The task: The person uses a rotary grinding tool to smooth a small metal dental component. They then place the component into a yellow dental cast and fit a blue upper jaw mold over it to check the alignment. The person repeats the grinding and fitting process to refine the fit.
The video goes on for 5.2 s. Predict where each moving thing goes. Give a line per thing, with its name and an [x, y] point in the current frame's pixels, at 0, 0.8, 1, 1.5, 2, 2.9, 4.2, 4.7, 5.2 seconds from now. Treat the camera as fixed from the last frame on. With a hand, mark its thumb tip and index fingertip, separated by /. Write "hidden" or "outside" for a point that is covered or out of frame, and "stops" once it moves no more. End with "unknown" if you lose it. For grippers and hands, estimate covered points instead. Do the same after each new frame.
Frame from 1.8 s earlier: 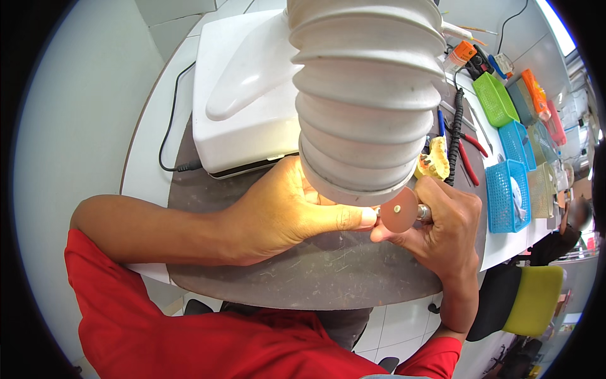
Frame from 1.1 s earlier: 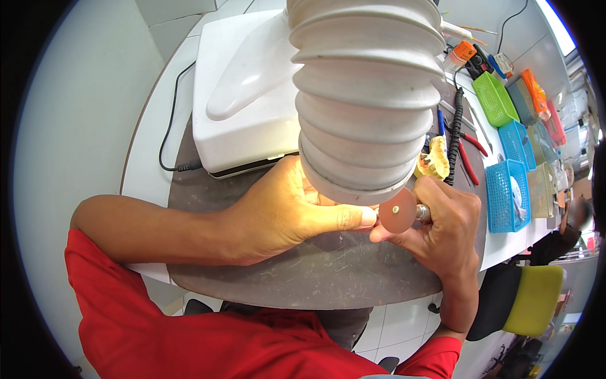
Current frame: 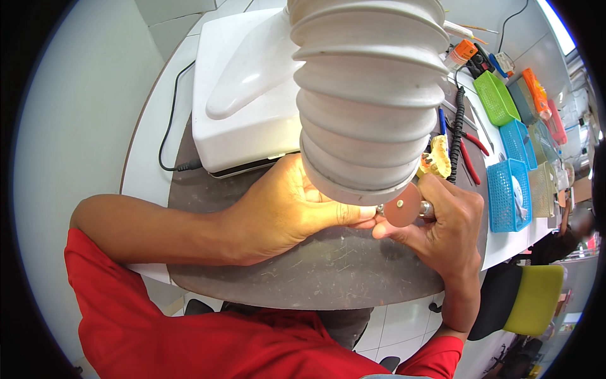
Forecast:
left hand: [370, 212]/[379, 187] [371, 215]/[380, 184] [373, 217]/[382, 186] [370, 211]/[380, 186] [365, 208]/[375, 192] [365, 210]/[379, 195] [371, 209]/[382, 201] [371, 205]/[379, 196] [370, 209]/[380, 196]

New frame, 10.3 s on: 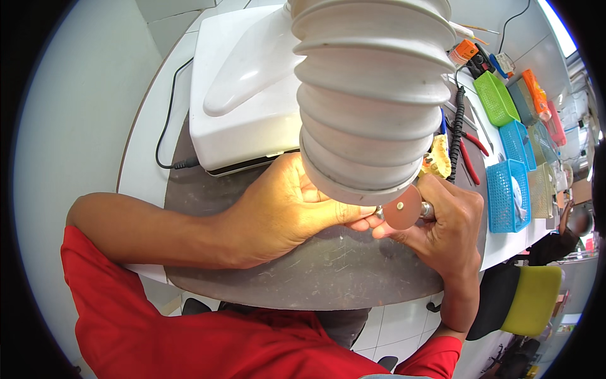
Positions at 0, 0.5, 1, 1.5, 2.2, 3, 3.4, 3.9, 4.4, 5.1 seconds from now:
left hand: [365, 208]/[378, 193] [367, 209]/[379, 192] [366, 209]/[378, 193] [370, 214]/[379, 200] [365, 207]/[377, 192] [371, 219]/[382, 199] [371, 219]/[383, 199] [374, 221]/[384, 195] [371, 216]/[381, 197] [369, 213]/[382, 198]
right hand: [366, 232]/[424, 211] [367, 229]/[423, 209] [366, 233]/[422, 209] [366, 233]/[422, 209] [372, 234]/[424, 207] [378, 225]/[418, 207] [377, 224]/[417, 206] [371, 223]/[423, 211] [376, 224]/[421, 205] [370, 231]/[428, 212]

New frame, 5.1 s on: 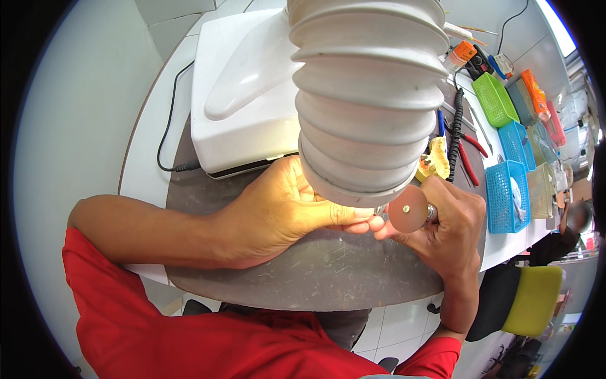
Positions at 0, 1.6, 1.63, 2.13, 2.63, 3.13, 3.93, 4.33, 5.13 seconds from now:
left hand: [368, 214]/[381, 200] [376, 223]/[384, 194] [376, 223]/[384, 194] [375, 224]/[384, 193] [377, 221]/[383, 195] [375, 218]/[383, 204] [378, 221]/[386, 201] [379, 223]/[386, 194] [375, 218]/[382, 202]

